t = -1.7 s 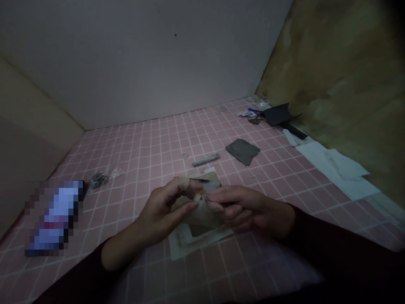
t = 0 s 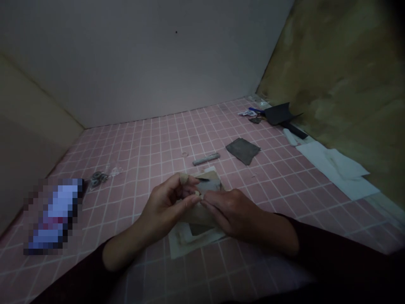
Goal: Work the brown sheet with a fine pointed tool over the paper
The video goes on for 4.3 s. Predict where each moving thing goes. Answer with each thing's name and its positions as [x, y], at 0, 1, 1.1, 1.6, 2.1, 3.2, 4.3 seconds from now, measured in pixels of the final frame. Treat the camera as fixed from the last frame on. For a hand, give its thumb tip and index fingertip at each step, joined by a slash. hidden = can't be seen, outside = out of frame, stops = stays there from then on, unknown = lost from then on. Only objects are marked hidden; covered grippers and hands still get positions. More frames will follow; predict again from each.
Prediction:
left hand: [199, 198]/[198, 185] [198, 198]/[198, 188] [198, 196]/[197, 186] [194, 201]/[199, 190] stops
right hand: [205, 207]/[210, 217] [207, 207]/[211, 216] [208, 207]/[209, 215] [209, 199]/[219, 208] [207, 203]/[211, 213] [205, 198]/[217, 212] [209, 198]/[219, 208]

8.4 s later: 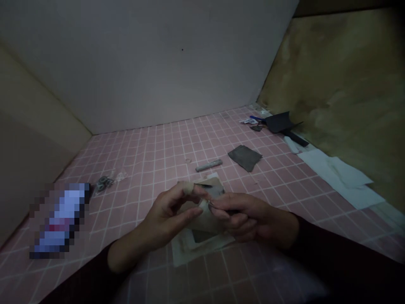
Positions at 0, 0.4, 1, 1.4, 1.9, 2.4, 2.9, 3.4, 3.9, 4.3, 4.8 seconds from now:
right hand: [213, 206]/[226, 218] [209, 213]/[216, 226] [213, 206]/[229, 217] [209, 213]/[212, 225] [214, 208]/[228, 217] [209, 216]/[215, 227] [216, 208]/[228, 217] [208, 215]/[217, 227] [215, 209]/[230, 219] [210, 216]/[220, 230] [213, 207]/[226, 218]

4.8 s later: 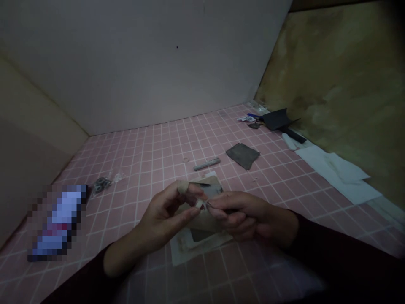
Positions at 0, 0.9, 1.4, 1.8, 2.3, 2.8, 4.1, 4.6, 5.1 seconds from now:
thin dark pointed tool: [221, 210] [220, 215] [219, 224] [219, 222] [220, 220] hidden hidden [222, 216] [221, 219]
left hand: [197, 210]/[200, 196] [198, 210]/[200, 197] [198, 211]/[201, 200] [202, 207]/[199, 197] [199, 211]/[202, 199] [201, 202]/[200, 196] [202, 206]/[198, 195] [198, 210]/[199, 195] [201, 206]/[198, 194]
right hand: [210, 206]/[223, 217] [208, 206]/[221, 222] [206, 212]/[223, 229] [207, 211]/[218, 227] [208, 209]/[224, 227] [210, 212]/[202, 214] [207, 211]/[214, 223] [209, 207]/[225, 224] [206, 206]/[220, 222]

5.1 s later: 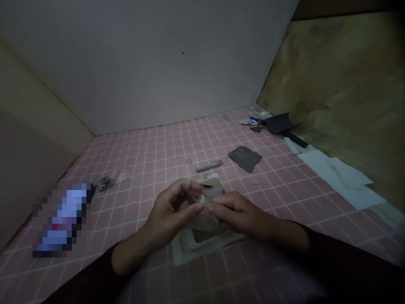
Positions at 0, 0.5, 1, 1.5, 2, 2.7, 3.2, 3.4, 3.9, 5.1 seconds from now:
small beige piece: [203, 199] [204, 206] [204, 206] [203, 208] [203, 206] [202, 199] [205, 215] [205, 209] [204, 205] [205, 210]
left hand: [204, 206]/[201, 194] [202, 212]/[204, 200] [201, 211]/[203, 196] [201, 212]/[206, 200] [201, 211]/[205, 196] [205, 206]/[200, 198] [201, 218]/[209, 207] [201, 216]/[207, 205] [205, 212]/[204, 197] [201, 214]/[206, 201]
right hand: [209, 207]/[223, 223] [210, 211]/[227, 229] [210, 208]/[225, 226] [209, 213]/[226, 231] [212, 207]/[227, 224] [209, 211]/[215, 222] [219, 213]/[236, 226] [210, 214]/[228, 233] [209, 210]/[223, 229] [213, 209]/[229, 227]

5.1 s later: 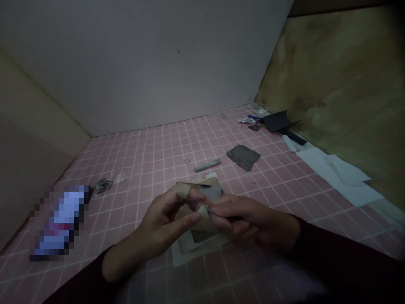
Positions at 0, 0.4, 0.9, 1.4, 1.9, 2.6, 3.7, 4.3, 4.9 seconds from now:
thin dark pointed tool: [223, 217] [220, 227] [221, 225] [221, 223] hidden hidden hidden [224, 216] hidden
small beige piece: [202, 210] [203, 212] [202, 204] [203, 211] [201, 203] [201, 207] [202, 205] [203, 211] [201, 201]
left hand: [198, 215]/[204, 201] [201, 216]/[205, 204] [202, 210]/[200, 196] [199, 216]/[205, 204] [202, 209]/[200, 196] [201, 213]/[203, 201] [201, 211]/[202, 201] [200, 215]/[204, 201] [204, 206]/[200, 197]
right hand: [211, 209]/[227, 227] [207, 214]/[224, 233] [206, 211]/[223, 227] [208, 214]/[226, 233] [205, 212]/[221, 228] [205, 214]/[223, 232] [206, 213]/[220, 227] [212, 208]/[228, 224] [208, 209]/[214, 220]

